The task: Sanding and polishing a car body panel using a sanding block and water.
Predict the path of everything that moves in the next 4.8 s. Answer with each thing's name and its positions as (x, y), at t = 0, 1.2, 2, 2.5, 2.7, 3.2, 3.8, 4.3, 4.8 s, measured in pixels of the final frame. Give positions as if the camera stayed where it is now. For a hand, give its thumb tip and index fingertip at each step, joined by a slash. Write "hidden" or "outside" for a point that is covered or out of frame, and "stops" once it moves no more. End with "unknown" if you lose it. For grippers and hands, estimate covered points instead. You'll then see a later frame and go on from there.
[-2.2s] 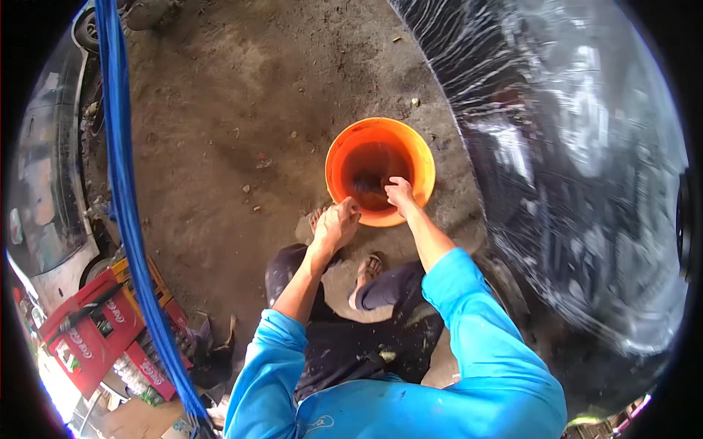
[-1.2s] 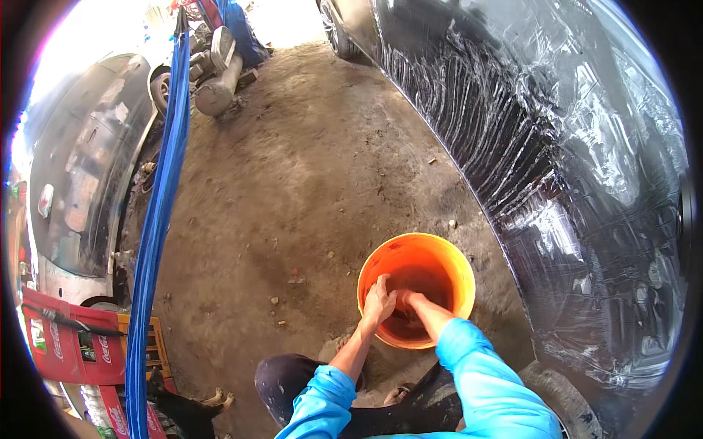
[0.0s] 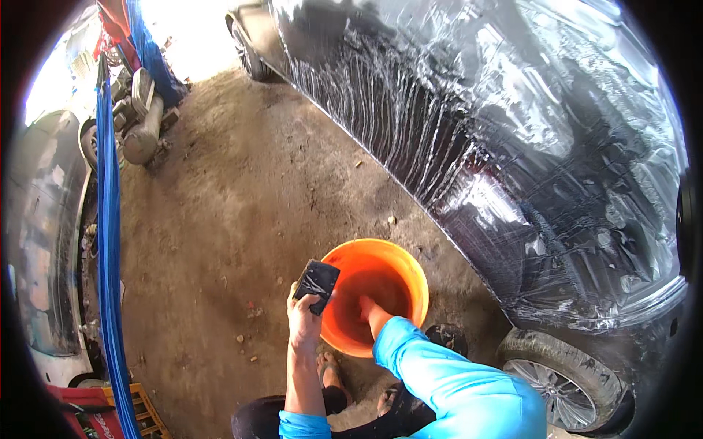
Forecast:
sanding block wrapped in dark sandpaper: (316, 285) (503, 64) (405, 6) (515, 65) outside (575, 127) (581, 106) (630, 237) (648, 203)
left hand: (318, 300)/(316, 275) (512, 51)/(505, 7) outside (527, 64)/(516, 16) outside (590, 131)/(586, 75) (591, 98)/(595, 54) (623, 271)/(651, 232) (649, 228)/(671, 180)
right hand: (360, 297)/(351, 296) (628, 120)/(617, 65) unknown

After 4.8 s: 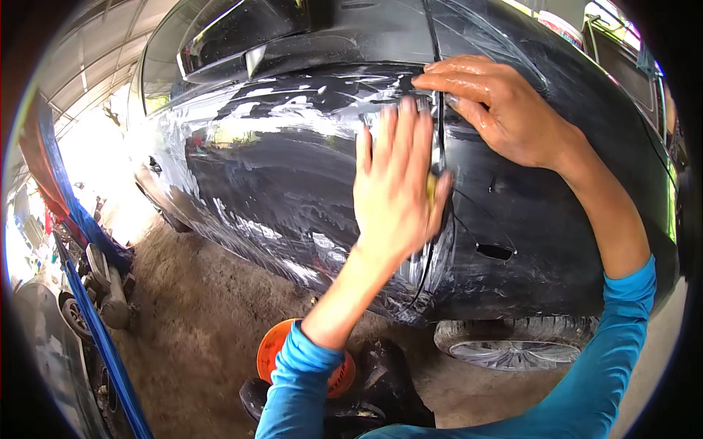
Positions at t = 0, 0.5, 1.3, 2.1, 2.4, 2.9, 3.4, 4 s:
sanding block wrapped in dark sandpaper: (404, 167) (403, 181) (409, 128) (365, 210) (284, 206) (389, 255) (345, 253) (346, 269)
left hand: (443, 177)/(422, 113) (439, 197)/(430, 139) (441, 143)/(433, 85) (392, 236)/(374, 193) (300, 193)/(262, 176) (418, 277)/(382, 230) (364, 258)/(323, 235) (358, 268)/(319, 249)
right hand: (457, 96)/(427, 77) (464, 68)/(437, 48) (461, 69)/(438, 53) (467, 100)/(446, 83) (459, 117)/(434, 98) (464, 122)/(437, 97) (475, 124)/(441, 97) (477, 119)/(439, 94)

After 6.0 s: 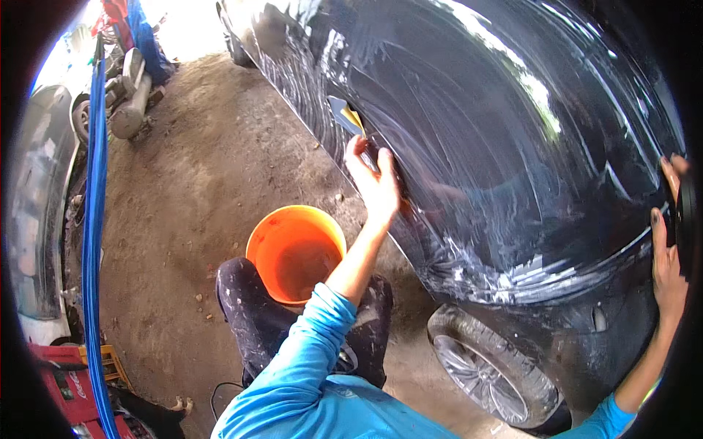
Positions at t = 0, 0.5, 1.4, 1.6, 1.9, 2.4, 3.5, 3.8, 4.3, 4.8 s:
sanding block wrapped in dark sandpaper: (347, 117) (374, 145) (417, 148) (330, 81) (472, 199) (525, 236) (500, 254) (495, 127) (339, 62) (332, 115)
left hand: (384, 153)/(354, 136) (385, 146)/(364, 118) (426, 159)/(418, 125) (334, 76)/(326, 62) (468, 206)/(482, 187) (530, 262)/(551, 231) (507, 284)/(530, 252) (498, 151)/(536, 104) (356, 64)/(332, 48) (342, 111)/(343, 111)
right hand: (670, 222)/(666, 181) (666, 231)/(665, 191) (664, 209)/(666, 165) (662, 208)/(661, 163) (662, 214)/(668, 169) (651, 196)/(655, 149) (638, 208)/(649, 154) (657, 226)/(662, 180) (658, 213)/(661, 166) (660, 202)/(659, 157)

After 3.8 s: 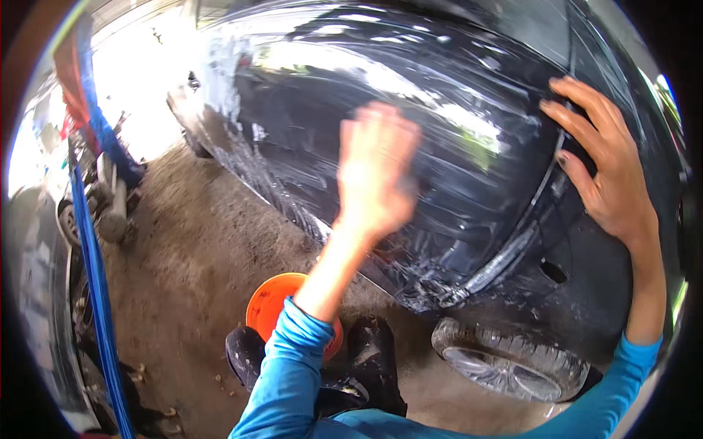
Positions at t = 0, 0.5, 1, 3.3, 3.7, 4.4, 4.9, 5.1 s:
sanding block wrapped in dark sandpaper: (387, 156) (264, 147) (280, 189) (279, 233) (271, 236) (269, 245) (283, 217) (326, 211)
left hand: (402, 172)/(411, 119) (277, 145)/(256, 136) (285, 184)/(288, 183) (269, 240)/(267, 233) (253, 241)/(260, 239) (259, 258)/(257, 249) (288, 219)/(277, 208) (343, 216)/(311, 198)
right hand: (576, 152)/(552, 108) (575, 139)/(552, 95) (577, 127)/(552, 88) (518, 173)/(508, 118) (443, 221)/(414, 166) (351, 295)/(347, 295) (272, 178)/(276, 183) (301, 116)/(276, 109)

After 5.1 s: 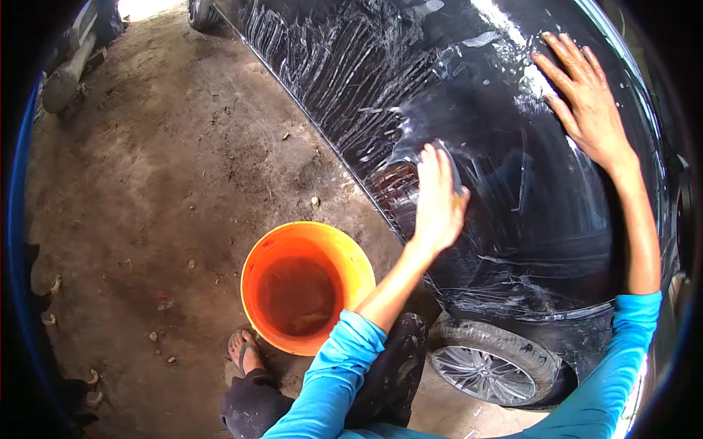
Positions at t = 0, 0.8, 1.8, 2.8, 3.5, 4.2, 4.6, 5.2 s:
sanding block wrapped in dark sandpaper: (445, 176) (394, 112) (441, 211) (375, 139) (394, 164) (419, 220) (416, 224) (367, 165)
left hand: (461, 192)/(438, 150) (420, 126)/(389, 98) (458, 213)/(430, 177) (397, 149)/(371, 126) (417, 177)/(391, 151) (430, 213)/(405, 192) (425, 212)/(397, 197) (390, 165)/(360, 159)
right hand: (557, 91)/(541, 54) (552, 85)/(522, 44) (554, 85)/(527, 50) (547, 77)/(524, 43) (555, 78)/(533, 46) unknown

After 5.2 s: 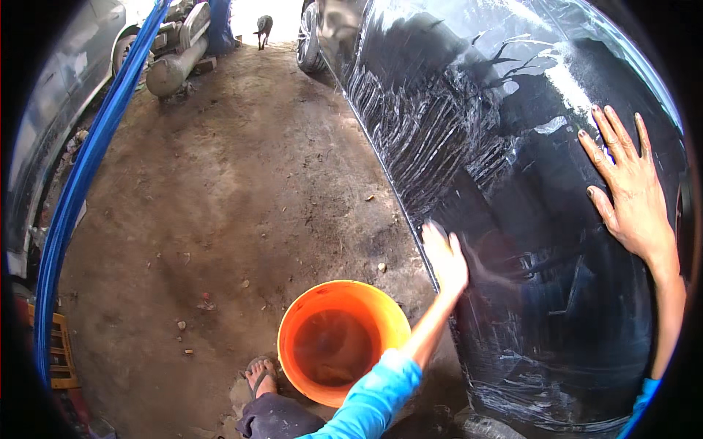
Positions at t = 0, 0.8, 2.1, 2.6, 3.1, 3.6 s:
sanding block wrapped in dark sandpaper: (440, 241) (458, 257) (495, 238) (485, 192) (513, 221) (555, 286)
left hand: (461, 247)/(436, 234) (473, 267)/(455, 243) (514, 262)/(494, 224) (507, 208)/(483, 173) (534, 252)/(517, 211) (565, 287)/(559, 230)
right hand: (607, 190)/(595, 138) (613, 174)/(598, 131) (600, 190)/(593, 131) unknown

